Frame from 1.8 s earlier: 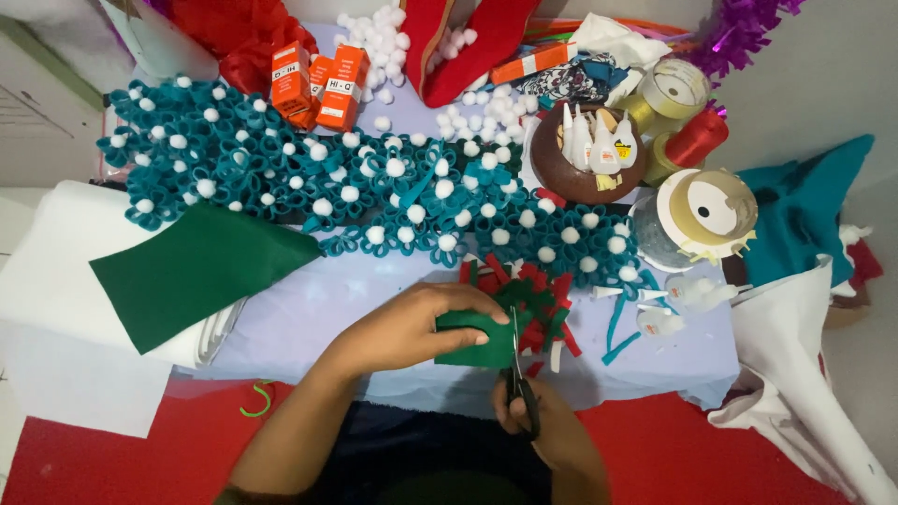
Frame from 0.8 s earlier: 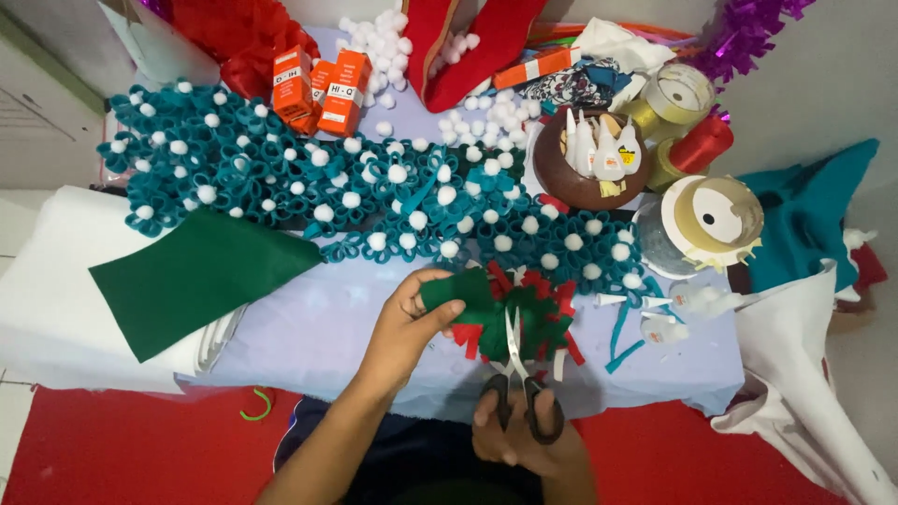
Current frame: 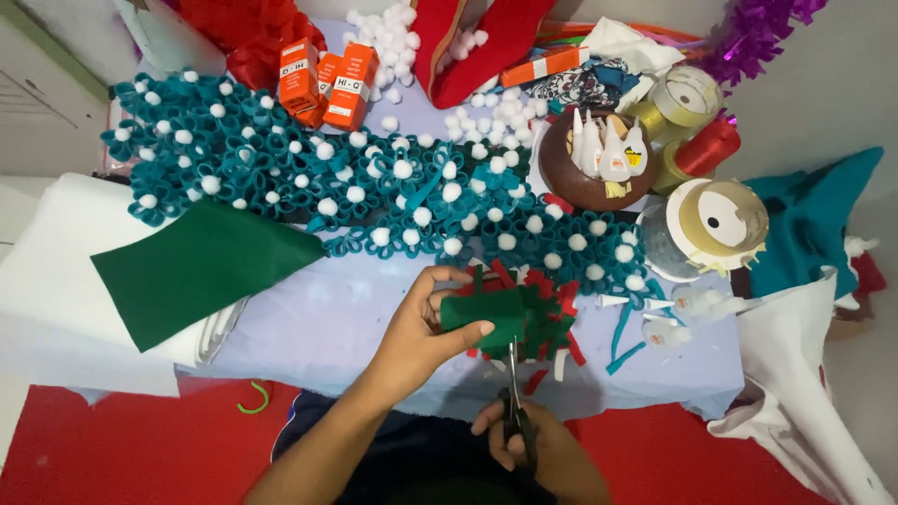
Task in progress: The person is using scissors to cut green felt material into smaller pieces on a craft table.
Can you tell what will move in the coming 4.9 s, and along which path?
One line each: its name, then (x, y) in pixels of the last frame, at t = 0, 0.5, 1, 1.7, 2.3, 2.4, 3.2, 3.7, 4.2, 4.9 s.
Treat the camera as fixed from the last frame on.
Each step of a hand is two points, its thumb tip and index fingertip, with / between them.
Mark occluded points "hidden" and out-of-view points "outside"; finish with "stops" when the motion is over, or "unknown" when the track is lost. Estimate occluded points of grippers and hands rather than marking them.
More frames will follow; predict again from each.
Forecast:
small green felt piece: (483, 316) (489, 317) (491, 315) (497, 324) (499, 322) (501, 324) (498, 337) (500, 338) (491, 338) (494, 351)
left hand: (487, 328)/(471, 284) (491, 329)/(478, 285) (492, 325)/(481, 280) (500, 336)/(491, 292) (502, 328)/(493, 287) (504, 331)/(496, 290) (505, 345)/(501, 306) (503, 348)/(501, 306) (499, 345)/(501, 315) (503, 350)/(478, 360)
right hand: (508, 430)/(477, 432) (520, 428)/(484, 436) (518, 421)/(496, 441) (521, 427)/(497, 438) (504, 416)/(494, 430) (503, 418)/(493, 428) (509, 417)/(496, 425) (520, 417)/(498, 428) (530, 430)/(501, 436) (533, 426)/(502, 433)

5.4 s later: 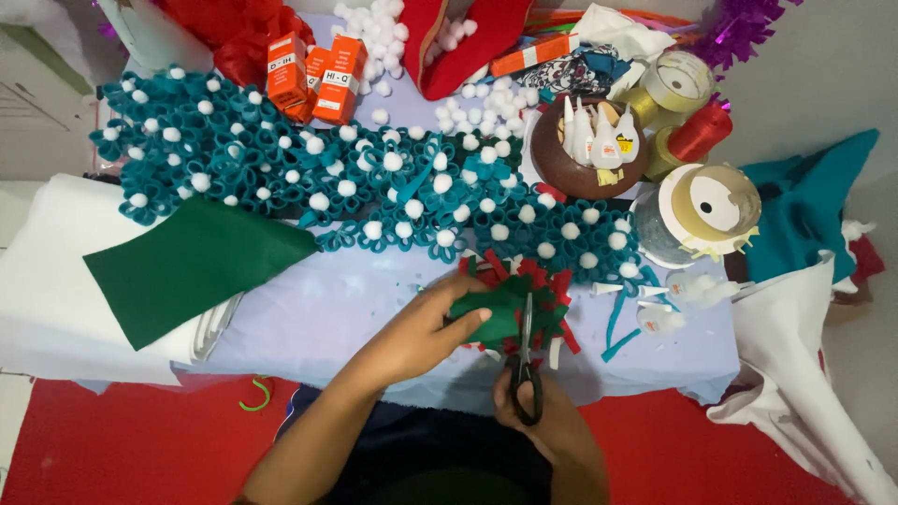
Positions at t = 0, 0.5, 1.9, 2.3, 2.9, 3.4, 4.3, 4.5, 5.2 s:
black-handled scissors: (526, 359) (512, 383) (530, 390) (529, 384) (525, 388) (524, 394) (527, 385) stops
small green felt piece: (485, 316) (492, 302) (500, 312) (499, 309) (499, 317) (497, 330) (499, 332) (499, 332) (500, 339)
left hand: (484, 311)/(491, 296) (484, 317)/(500, 294) (493, 341)/(518, 295) (491, 334)/(513, 287) (494, 343)/(517, 295) (489, 355)/(515, 306) (497, 358)/(519, 303) (497, 356)/(518, 300) (497, 365)/(524, 305)
right hand: (526, 383)/(499, 406) (514, 423)/(477, 416) (536, 430)/(502, 427) (525, 415)/(510, 435) (519, 407)/(509, 434) (534, 442)/(501, 441) (533, 420)/(506, 435) stops

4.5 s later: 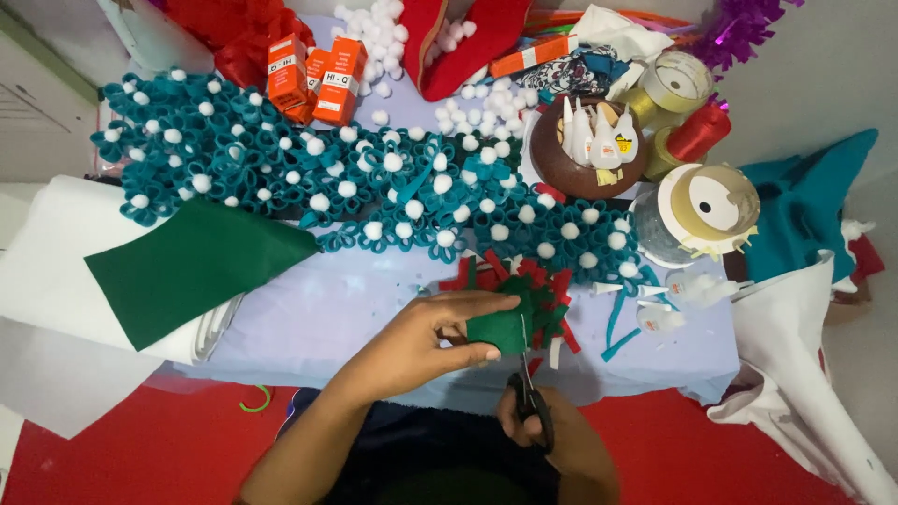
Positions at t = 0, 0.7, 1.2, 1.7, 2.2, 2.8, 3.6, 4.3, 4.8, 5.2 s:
small green felt piece: (500, 331) (501, 338) (503, 336) (504, 339) (499, 329) (487, 292) (502, 309) (506, 318) stops
left hand: (498, 355)/(518, 299) (498, 364)/(524, 305) (501, 363)/(526, 298) (503, 368)/(528, 296) (499, 359)/(519, 287) (481, 314)/(483, 297) (489, 337)/(511, 287) (499, 346)/(522, 289) stops
right hand: (535, 419)/(509, 436) (528, 422)/(512, 436) (534, 408)/(510, 431) (535, 411)/(506, 429) (528, 398)/(512, 423) (541, 412)/(491, 420) (527, 422)/(494, 428) (532, 415)/(504, 433) (523, 393)/(514, 420) (519, 421)/(506, 434)

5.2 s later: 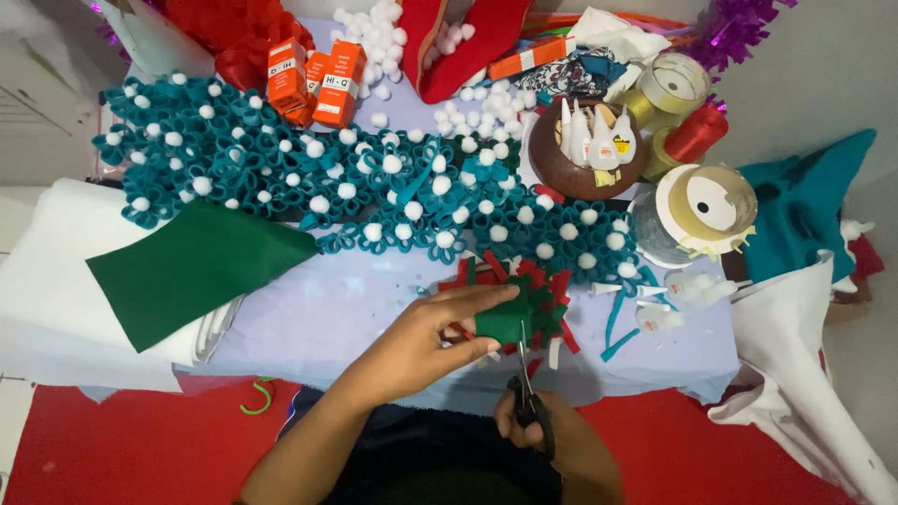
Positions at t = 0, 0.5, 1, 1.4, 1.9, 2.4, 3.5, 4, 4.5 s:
black-handled scissors: (526, 387) (526, 386) (526, 383) (528, 384) (528, 380) (527, 382) (530, 379) (530, 374) (533, 368)
small green felt piece: (502, 318) (502, 317) (504, 313) (509, 330) (506, 328) (505, 336) (509, 338) (506, 339) (498, 309)
left hand: (495, 346)/(515, 289) (493, 343)/(515, 284) (495, 342)/(515, 283) (501, 360)/(524, 297) (501, 356)/(522, 295) (502, 364)/(526, 298) (503, 367)/(531, 296) (503, 367)/(530, 300) (494, 325)/(498, 303)
right hand: (518, 421)/(506, 434) (510, 420)/(509, 437) (524, 409)/(507, 436) (536, 416)/(504, 428) (529, 411)/(509, 436) (532, 426)/(496, 419) (533, 409)/(507, 429) (533, 403)/(513, 424) (546, 391)/(500, 411)

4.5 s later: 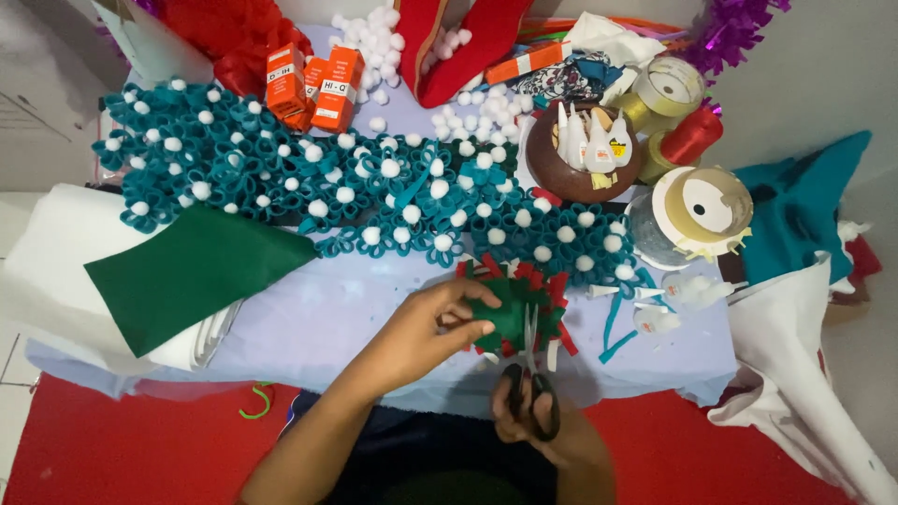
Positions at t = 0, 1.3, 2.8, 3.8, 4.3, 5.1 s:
small green felt piece: (495, 311) (501, 312) (505, 327) (507, 337) (509, 338) (498, 313)
left hand: (491, 327)/(495, 305) (494, 334)/(512, 281) (501, 352)/(521, 290) (506, 362)/(530, 292) (506, 367)/(530, 293) (499, 344)/(511, 277)
right hand: (543, 393)/(497, 413) (520, 411)/(504, 436) (516, 407)/(503, 433) (523, 409)/(504, 431) (526, 410)/(503, 431) (538, 385)/(512, 418)

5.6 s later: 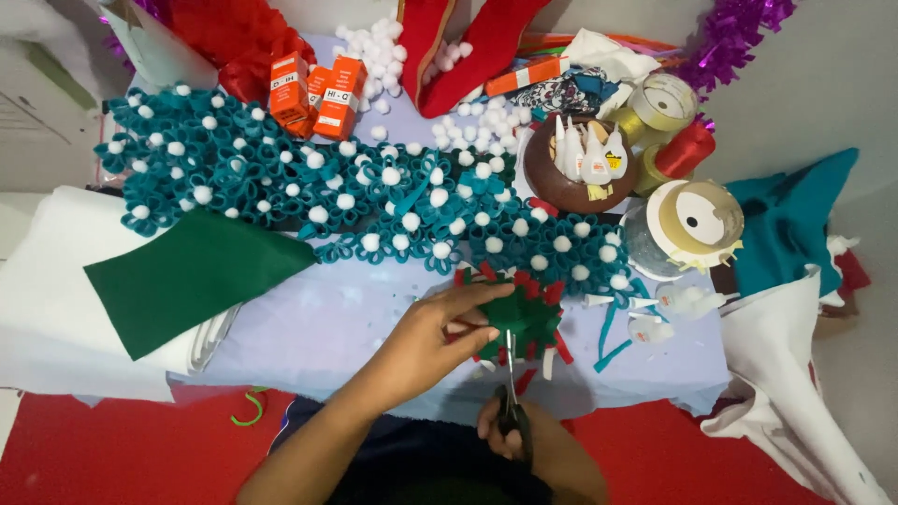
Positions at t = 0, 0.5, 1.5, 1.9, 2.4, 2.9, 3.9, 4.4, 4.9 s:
black-handled scissors: (511, 396) (512, 391) (516, 385) (517, 387) (521, 385) (521, 382) (521, 366) (515, 368) (535, 358)
small green felt piece: (502, 311) (503, 313) (504, 319) (506, 320) (510, 329) (511, 333) (494, 322) (488, 327) (480, 313)
left hand: (492, 333)/(512, 286) (493, 331)/(514, 293) (502, 335)/(522, 293) (503, 340)/(519, 290) (510, 356)/(526, 292) (513, 364)/(529, 298) (493, 349)/(508, 282) (480, 340)/(505, 305) (484, 330)/(495, 281)
right hand: (506, 429)/(481, 434) (503, 420)/(490, 433) (512, 411)/(498, 437) (516, 413)/(497, 438) (518, 407)/(497, 432) (519, 405)/(501, 428) (529, 388)/(504, 419) (515, 392)/(501, 417) (557, 373)/(518, 411)

